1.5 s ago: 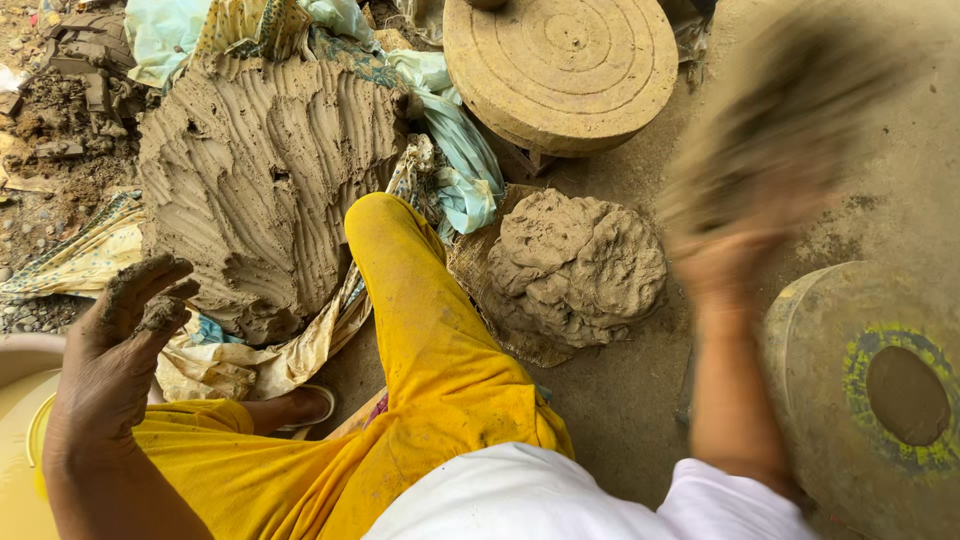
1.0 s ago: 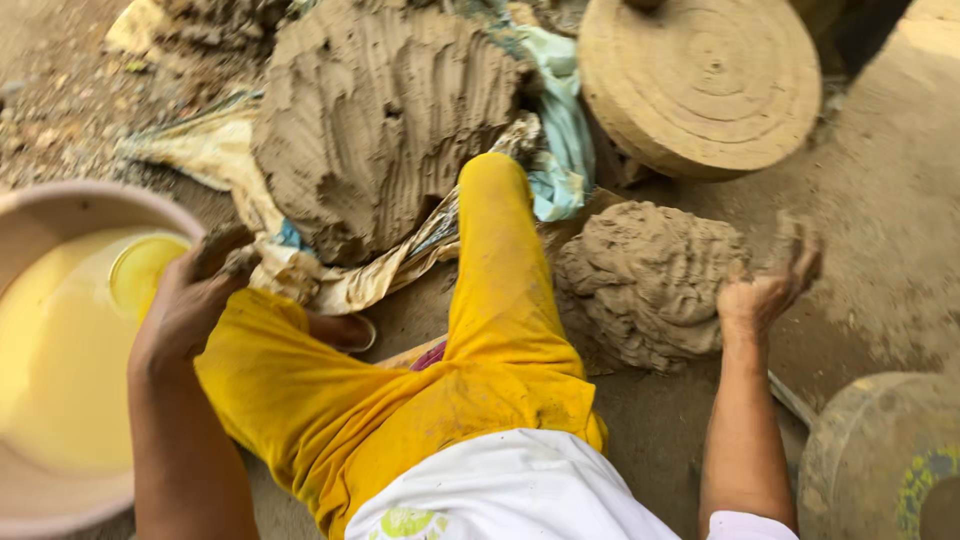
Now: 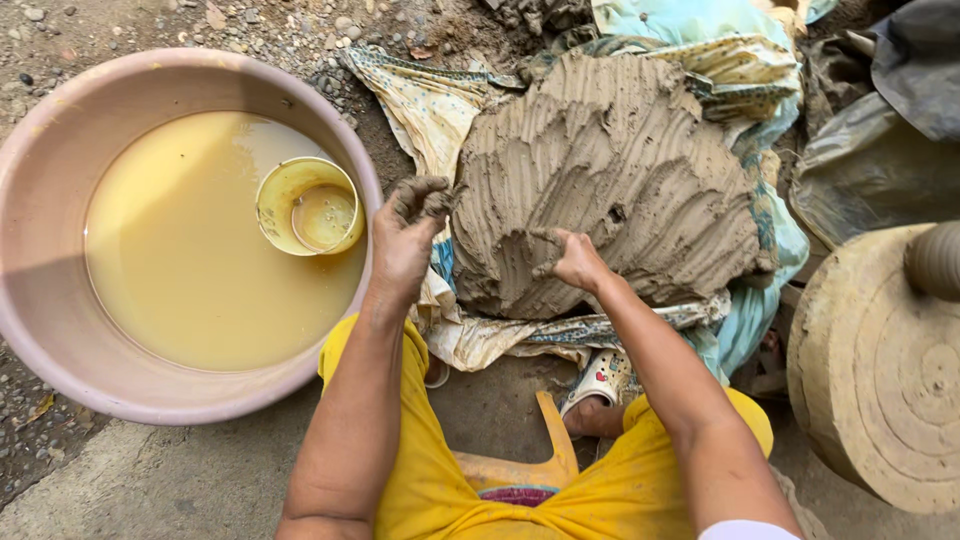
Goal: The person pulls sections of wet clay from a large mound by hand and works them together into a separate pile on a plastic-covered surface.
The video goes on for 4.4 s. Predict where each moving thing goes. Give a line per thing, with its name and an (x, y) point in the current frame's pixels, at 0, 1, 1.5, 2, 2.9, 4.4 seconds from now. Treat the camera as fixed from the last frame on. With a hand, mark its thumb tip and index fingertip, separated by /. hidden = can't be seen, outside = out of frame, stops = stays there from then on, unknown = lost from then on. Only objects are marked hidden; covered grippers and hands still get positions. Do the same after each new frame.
lump of wet clay: hidden hidden (455, 217) (432, 230) (461, 200) (432, 239)
left hand: (436, 215)/(441, 181) (454, 229)/(449, 194) (425, 178)/(448, 172) (396, 195)/(416, 180) (424, 171)/(451, 158) (396, 208)/(456, 181)
right hand: (540, 266)/(544, 229) (492, 287)/(521, 287) (521, 215)/(555, 179) (473, 230)/(474, 217) (588, 272)/(608, 249) (575, 224)/(600, 210)

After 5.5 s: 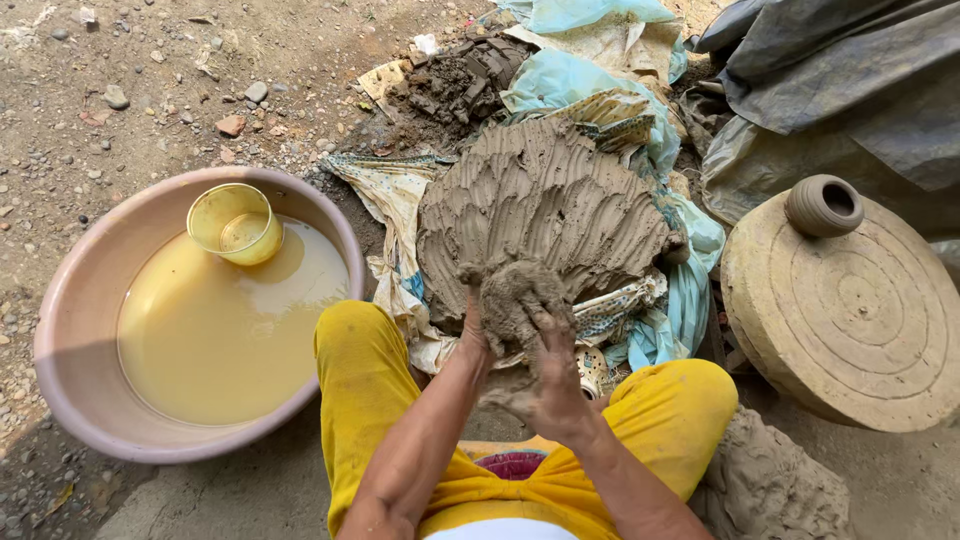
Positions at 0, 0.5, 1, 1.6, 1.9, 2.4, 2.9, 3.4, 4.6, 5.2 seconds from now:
lump of wet clay: (519, 305) (572, 384) (528, 410) (552, 367) (554, 410) (524, 409) (579, 398) (540, 419) (534, 395) (540, 388)
left hand: (470, 273)/(521, 270) (526, 418)/(546, 318) (519, 409)/(513, 368) (485, 393)/(480, 344) (494, 419)/(491, 341) (503, 376)/(503, 366) (495, 398)/(515, 348) (520, 385)/(518, 370) (524, 383)/(521, 356) (478, 370)/(502, 347)
right hand: (564, 377)/(596, 320) (574, 430)/(589, 360) (537, 427)/(553, 386) (574, 417)/(595, 367) (584, 413)/(603, 380) (589, 473)/(650, 345) (596, 396)/(612, 371) (572, 454)/(605, 344) (565, 401)/(579, 336) (567, 385)/(578, 364)

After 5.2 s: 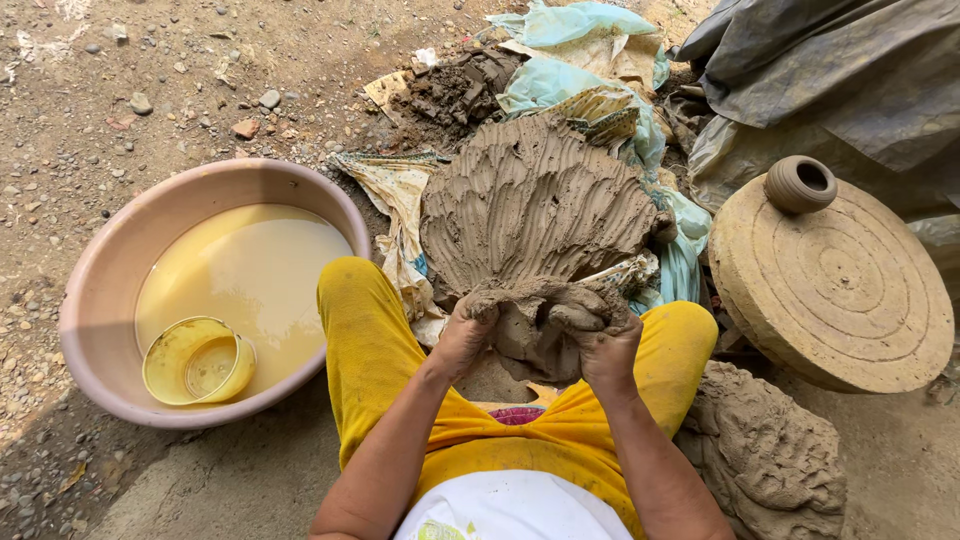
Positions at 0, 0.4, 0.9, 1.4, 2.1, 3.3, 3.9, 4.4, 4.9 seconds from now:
lump of wet clay: (540, 322) (549, 304) (547, 320) (506, 305) (500, 319) (522, 296) (547, 291) (546, 309) (552, 321)
left hand: (484, 305)/(506, 293) (524, 320)/(492, 275) (513, 284)/(520, 278) (485, 283)/(478, 269) (492, 299)/(484, 282) (474, 278)/(470, 262) (514, 350)/(461, 284) (525, 323)/(507, 283) (485, 328)/(466, 268)
right hand: (565, 318)/(574, 298) (596, 303)/(597, 289) (583, 313)/(591, 292) (558, 319)/(559, 291) (528, 372)/(528, 339) (510, 354)/(550, 275) (582, 290)/(596, 273) (576, 308)/(583, 287) (570, 306)/(571, 281)

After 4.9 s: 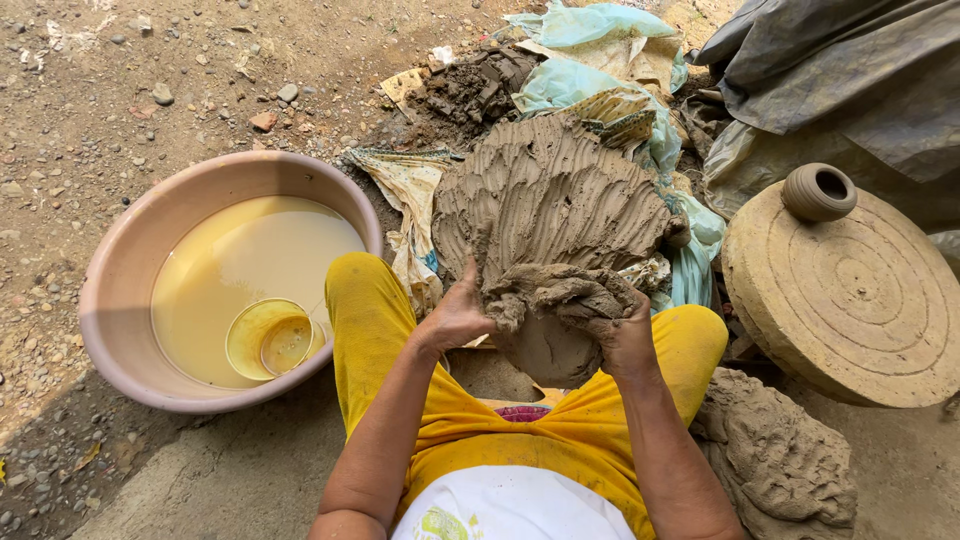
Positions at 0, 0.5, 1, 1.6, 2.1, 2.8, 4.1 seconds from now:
lump of wet clay: (558, 318) (533, 314) (539, 306) (562, 297) (561, 302) (535, 307) (546, 334)
left hand: (491, 324)/(473, 263) (513, 292)/(513, 273) (504, 290)/(510, 270) (534, 329)/(495, 263) (525, 303)/(511, 261) (503, 288)/(502, 277) (520, 304)/(518, 281)
right hand: (577, 303)/(578, 278) (575, 303)/(594, 226) (561, 324)/(574, 289) (606, 302)/(610, 287) (583, 313)/(595, 295) (591, 303)/(608, 241) (588, 313)/(597, 287)

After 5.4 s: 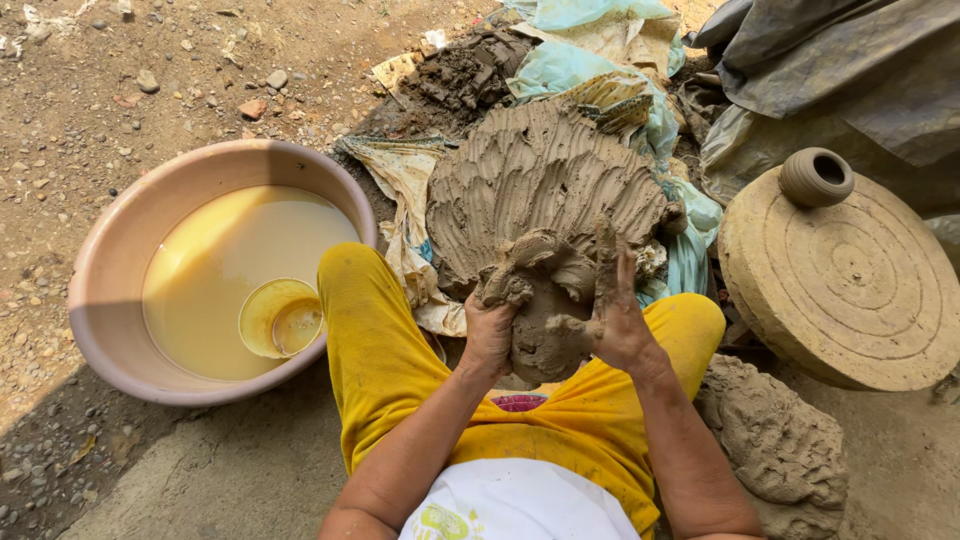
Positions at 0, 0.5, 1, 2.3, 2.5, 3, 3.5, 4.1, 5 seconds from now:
lump of wet clay: (540, 303) (498, 280) (493, 273) (514, 298) (519, 305) (511, 281) (551, 287) (524, 316) (523, 307)
left hand: (523, 290)/(522, 274) (482, 282)/(470, 267) (484, 282)/(464, 265) (505, 293)/(492, 277) (505, 296)/(492, 276) (487, 282)/(479, 267) (500, 306)/(486, 270) (511, 314)/(504, 285) (498, 279)/(491, 270)
right hand: (583, 296)/(601, 245) (529, 343)/(527, 310) (517, 343)/(525, 316) (779, 172)/(892, 146) (571, 210)/(642, 145) (522, 359)/(535, 288) (580, 300)/(589, 278) (569, 310)/(574, 282) (569, 316)/(582, 214)

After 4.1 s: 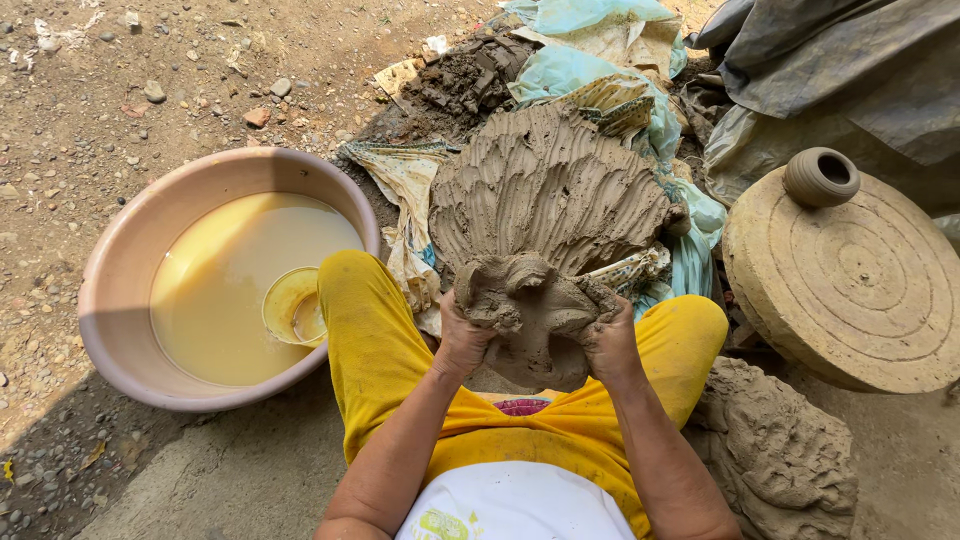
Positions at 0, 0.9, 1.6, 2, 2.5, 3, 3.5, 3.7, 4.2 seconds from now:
lump of wet clay: (528, 318) (527, 308) (575, 314) (547, 321) (545, 309) (574, 297) (537, 292) (542, 295) (554, 288)
left hand: (514, 315)/(507, 287) (501, 281)/(495, 271) (519, 330)/(502, 259) (529, 298)/(528, 278) (503, 285)/(516, 275) (515, 304)/(503, 265) (516, 278)/(524, 271) (522, 279)/(525, 267) (542, 330)/(514, 281)
right hand: (574, 312)/(579, 284) (571, 318)/(585, 215) (584, 313)/(584, 283) (565, 326)/(568, 255) (537, 354)/(559, 310) (581, 325)/(596, 306) (564, 360)/(562, 314) (530, 366)/(554, 311) (576, 308)/(580, 291)

